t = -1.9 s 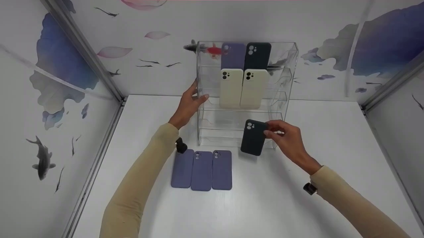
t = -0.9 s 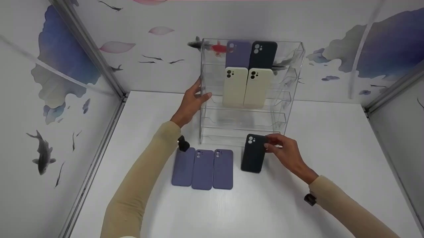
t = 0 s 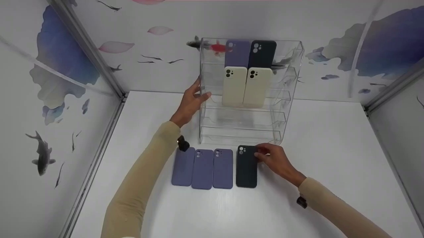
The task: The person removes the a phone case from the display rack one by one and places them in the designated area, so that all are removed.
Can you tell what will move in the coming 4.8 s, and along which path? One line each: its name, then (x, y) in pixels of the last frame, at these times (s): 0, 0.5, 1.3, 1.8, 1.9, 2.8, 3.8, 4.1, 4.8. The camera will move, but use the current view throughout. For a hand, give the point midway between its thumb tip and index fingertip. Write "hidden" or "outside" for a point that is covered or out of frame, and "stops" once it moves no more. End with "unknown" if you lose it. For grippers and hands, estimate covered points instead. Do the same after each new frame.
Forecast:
right hand: (257, 151) (253, 155) (253, 155) (255, 147) (256, 144) (272, 115) (274, 85) (272, 79) (270, 77)

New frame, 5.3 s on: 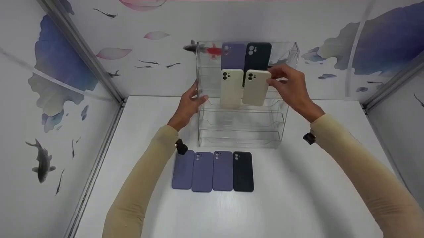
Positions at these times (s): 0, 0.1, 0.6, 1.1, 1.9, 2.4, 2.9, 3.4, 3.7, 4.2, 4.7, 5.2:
cream phone case: (256, 88) (257, 88) (261, 92) (267, 105) (275, 118) (276, 125) (275, 134) (273, 144) (272, 150) (269, 157) (267, 164) (265, 169)
right hand: (270, 78) (271, 77) (276, 82) (282, 95) (290, 109) (291, 117) (289, 126) (287, 135) (285, 140) (281, 144) (277, 149) (275, 154)

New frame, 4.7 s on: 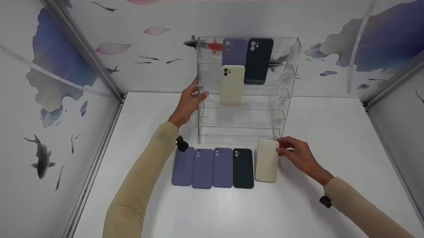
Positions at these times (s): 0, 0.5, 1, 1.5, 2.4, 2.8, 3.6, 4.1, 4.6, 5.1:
cream phone case: (267, 161) (265, 166) (265, 170) stops
right hand: (278, 146) (276, 151) (274, 154) (273, 154) (279, 127) (281, 115) (271, 94) (261, 86) (253, 80) (249, 77)

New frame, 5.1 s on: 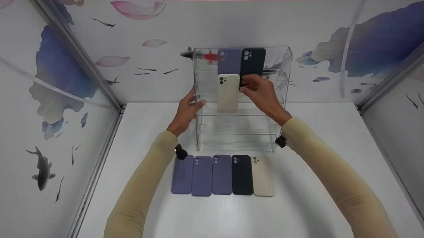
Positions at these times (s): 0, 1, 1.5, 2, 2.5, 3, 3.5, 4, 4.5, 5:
cream phone case: (228, 93) (229, 93) (239, 90) (248, 90) (255, 95) (263, 104) (269, 112) (275, 122) (281, 131) (283, 138)
right hand: (244, 85) (240, 84) (252, 82) (262, 81) (271, 87) (280, 97) (285, 105) (290, 115) (295, 124) (297, 130)

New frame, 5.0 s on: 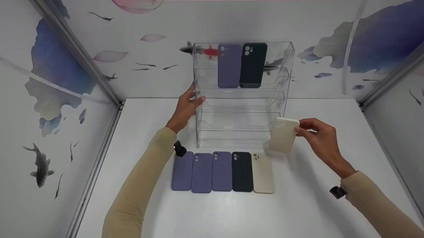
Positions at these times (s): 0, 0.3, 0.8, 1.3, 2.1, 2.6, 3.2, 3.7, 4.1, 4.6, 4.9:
cream phone case: (284, 135) (284, 141) (285, 151) (286, 161) (285, 167) (284, 171) (283, 173) stops
right hand: (298, 127) (297, 133) (299, 142) (298, 149) (296, 152) (294, 155) (292, 157) (292, 158) (292, 158) (295, 153) (298, 145)

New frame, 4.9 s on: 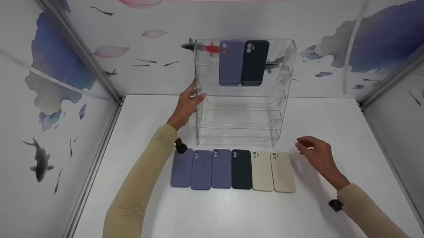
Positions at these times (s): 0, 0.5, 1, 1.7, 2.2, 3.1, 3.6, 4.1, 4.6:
right hand: (297, 143) (299, 130) (301, 116) (298, 98) (290, 90) (276, 67) (274, 61) (269, 59) (269, 56)

